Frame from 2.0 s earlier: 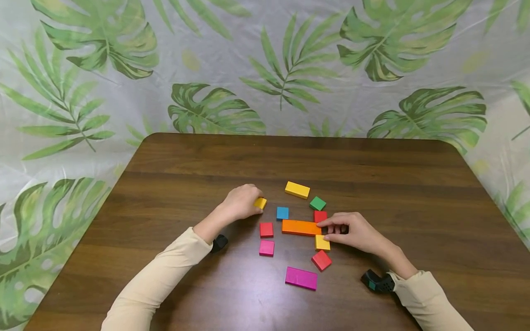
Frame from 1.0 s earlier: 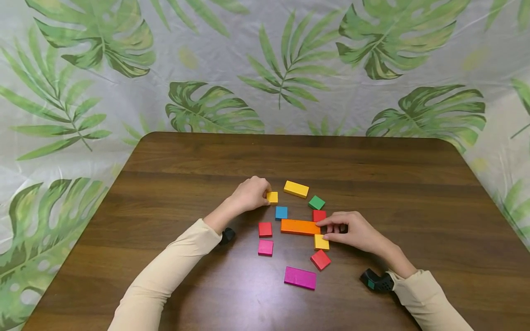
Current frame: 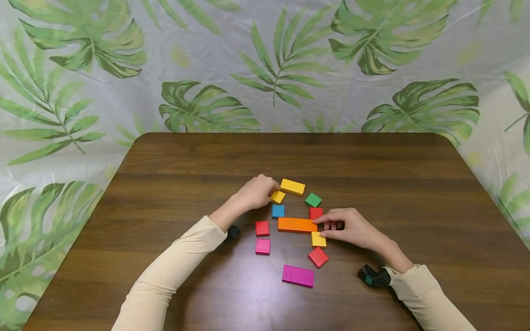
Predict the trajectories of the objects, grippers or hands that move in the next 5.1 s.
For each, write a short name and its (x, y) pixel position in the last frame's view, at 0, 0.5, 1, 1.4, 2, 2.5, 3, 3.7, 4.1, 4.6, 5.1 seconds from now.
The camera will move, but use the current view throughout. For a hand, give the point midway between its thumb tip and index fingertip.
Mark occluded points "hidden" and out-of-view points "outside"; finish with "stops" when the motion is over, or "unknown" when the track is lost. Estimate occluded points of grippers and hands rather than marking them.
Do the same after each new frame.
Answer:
left hand: (278, 195) (279, 194) (279, 195) (278, 195) (292, 181) (296, 188) (297, 190) (296, 190) (292, 184) (265, 213) (269, 232)

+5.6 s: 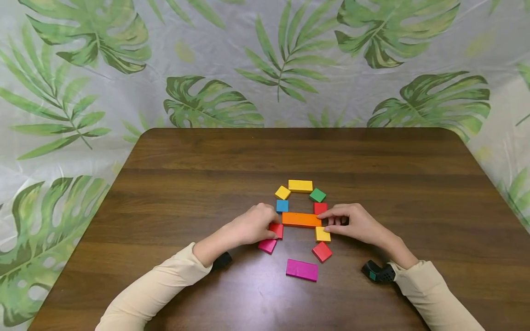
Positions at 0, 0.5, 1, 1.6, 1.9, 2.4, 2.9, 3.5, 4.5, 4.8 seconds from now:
pink square block: (267, 245) (267, 245) (267, 245) (267, 244) (269, 248) (271, 251) (277, 250) (278, 247) stops
left hand: (280, 232) (283, 231) (283, 230) (268, 245) (269, 248) (270, 258) (275, 255) stops

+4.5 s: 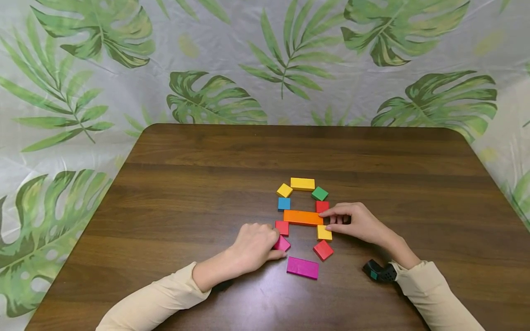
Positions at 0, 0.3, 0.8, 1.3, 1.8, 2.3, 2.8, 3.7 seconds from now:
left hand: (280, 251) (280, 251) (280, 251) (296, 266) (297, 261) stops

